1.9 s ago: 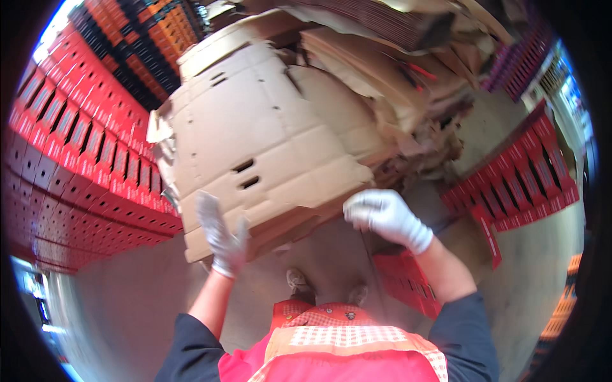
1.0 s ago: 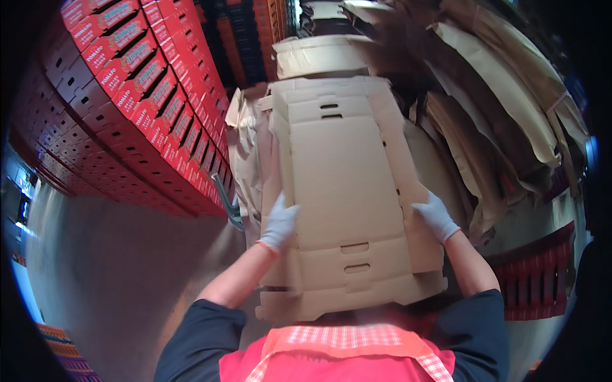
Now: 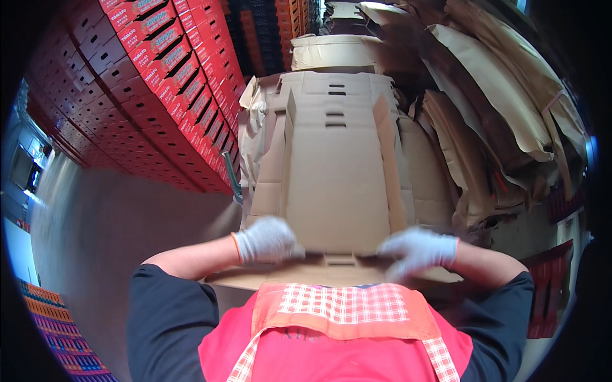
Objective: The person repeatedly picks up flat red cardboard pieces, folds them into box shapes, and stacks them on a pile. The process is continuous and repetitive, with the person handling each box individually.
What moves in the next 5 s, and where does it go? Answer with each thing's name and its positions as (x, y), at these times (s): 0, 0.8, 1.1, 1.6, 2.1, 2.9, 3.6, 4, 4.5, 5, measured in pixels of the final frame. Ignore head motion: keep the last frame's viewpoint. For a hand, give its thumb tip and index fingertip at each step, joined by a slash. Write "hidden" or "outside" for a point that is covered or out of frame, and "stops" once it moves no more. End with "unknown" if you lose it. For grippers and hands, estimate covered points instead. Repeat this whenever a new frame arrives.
red cardboard tomato box: (337, 186) (354, 145) (319, 145) (318, 154) (315, 159) (322, 156) (369, 122) (364, 120) (331, 147) (351, 172)
left hand: (299, 255)/(287, 252) (294, 193)/(295, 184) (364, 232)/(365, 240) (391, 180)/(365, 122) (394, 193)/(370, 127) (311, 248)/(297, 177) (434, 222)/(389, 142) (409, 223)/(359, 149) (310, 229)/(319, 201) (298, 194)/(307, 180)
right hand: (386, 271)/(379, 255) (420, 159)/(412, 135) (385, 161)/(360, 109) (394, 94)/(408, 79) (379, 107)/(390, 115) (387, 183)/(386, 189) (391, 163)/(404, 155) (344, 68)/(348, 59) (391, 151)/(390, 150) (384, 227)/(387, 192)

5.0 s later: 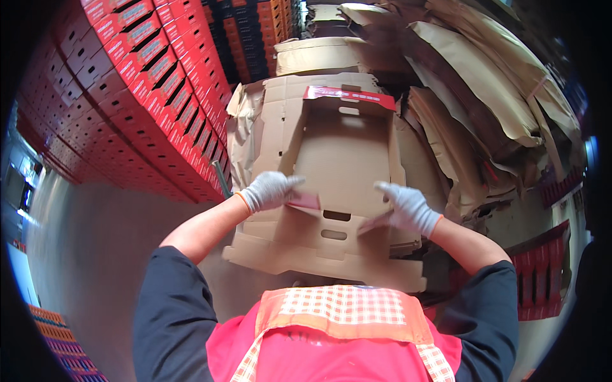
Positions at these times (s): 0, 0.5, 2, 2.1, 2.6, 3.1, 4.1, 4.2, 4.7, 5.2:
red cardboard tomato box: (342, 172) (343, 205) (299, 157) (298, 154) (298, 160) (292, 165) (377, 128) (380, 125) (366, 126) (287, 171)
left hand: (291, 197)/(299, 183) (261, 277)/(281, 265) (374, 195)/(340, 121) (364, 190)/(336, 111) (360, 191)/(345, 130) (317, 98)/(309, 70) (431, 213)/(409, 141) (434, 212)/(385, 137) (423, 220)/(394, 153) (251, 227)/(237, 206)
right hand: (378, 224)/(379, 189) (404, 288)/(383, 260) (360, 113)/(371, 98) (360, 113)/(371, 97) (380, 117)/(393, 118) (325, 138)/(321, 116) (416, 161)/(423, 133) (400, 174)/(413, 152) (328, 151)/(332, 144) (312, 233)/(301, 194)

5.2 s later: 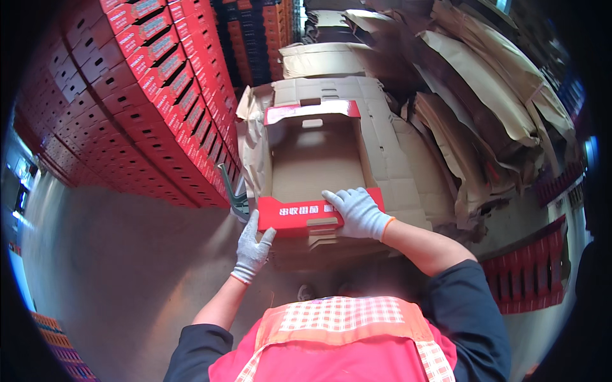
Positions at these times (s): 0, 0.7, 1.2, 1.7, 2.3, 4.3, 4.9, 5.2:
red cardboard tomato box: (316, 170) (518, 295) (471, 325) (472, 322) (475, 307) hidden hidden hidden
red cardboard tomato box: (382, 158) (382, 158) (382, 158) (382, 158) (337, 143) (348, 162) (350, 149) (333, 159)
left hand: (273, 228)/(257, 207) (403, 347)/(417, 339) (410, 348)/(418, 340) (380, 336)/(399, 325) (271, 167)/(268, 171) (292, 193)/(282, 179) (359, 225)/(364, 225) (407, 193)/(371, 130)
right hand: (336, 232)/(324, 193) (451, 358)/(491, 339) (430, 352)/(454, 340) (433, 337)/(454, 322) (391, 166)/(408, 158) (391, 181)/(394, 166) (402, 142)/(382, 103) (377, 112)/(383, 98)

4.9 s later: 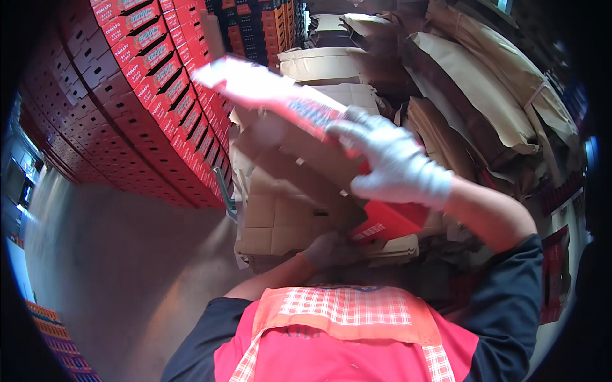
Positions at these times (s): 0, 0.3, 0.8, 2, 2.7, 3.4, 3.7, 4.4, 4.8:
red cardboard tomato box: (320, 158) (297, 169) (299, 171) (293, 172) (350, 148) (350, 128) (347, 128) (321, 171) (337, 183)
left hand: (339, 234)/(345, 234) (374, 205)/(339, 138) (377, 185)/(342, 117) (366, 157)/(337, 102) (346, 230)/(352, 163) (405, 207)/(343, 137) (401, 213)/(374, 156) (290, 224)/(295, 193) (275, 228)/(292, 210)
right hand: (367, 152)/(346, 111) (346, 120)/(355, 104) (366, 120)/(370, 98) (334, 132)/(337, 120) (373, 178)/(368, 180) (367, 165)/(385, 158) (324, 158)/(320, 146) (377, 155)/(376, 152) (379, 242)/(370, 216)

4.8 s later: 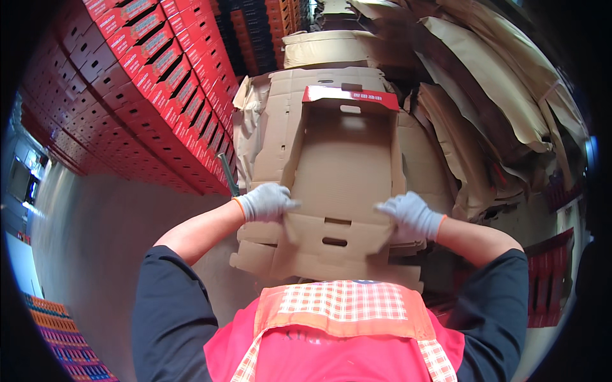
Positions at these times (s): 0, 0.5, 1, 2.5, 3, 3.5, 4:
red cardboard tomato box: (344, 172) (346, 203) (338, 156) (301, 166) (309, 154) (377, 140) (380, 123)
left hand: (280, 217)/(297, 199) (273, 288)/(293, 269) (278, 173)/(270, 163) (393, 196)/(360, 136) (299, 143)/(297, 104) (379, 225)/(392, 164) (441, 216)/(396, 133)
right hand: (387, 234)/(378, 206) (399, 290)/(384, 266) (389, 166)/(390, 155) (372, 110)/(385, 116) (345, 124)/(335, 85) (395, 168)/(391, 170) (411, 170)/(425, 150)

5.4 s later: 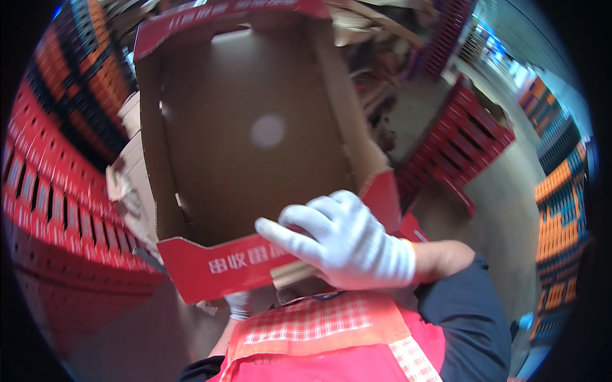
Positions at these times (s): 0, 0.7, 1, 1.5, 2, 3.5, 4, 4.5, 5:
red cardboard tomato box: (263, 148) (459, 213) (455, 216) (431, 210) hidden hidden hidden hidden hidden
red cardboard tomato box: (139, 181) (139, 181) (139, 181) (139, 181) (152, 160) (148, 163) (144, 150) (137, 191) (122, 191)
left hand: (236, 274)/(235, 265) (418, 276)/(425, 263) (402, 305)/(411, 290) (171, 235)/(137, 239) (144, 232)/(151, 226) (191, 252)/(180, 246) (196, 240)/(192, 234) (246, 209)/(194, 178) (217, 164)/(176, 142)
right hand: (308, 253)/(270, 222) (436, 256)/(449, 227) (431, 259)/(443, 231) (282, 182)/(280, 175) (266, 139)/(270, 135) (270, 193)/(256, 177) (239, 118)/(222, 107) (163, 127)/(162, 108) (191, 113)/(204, 106)

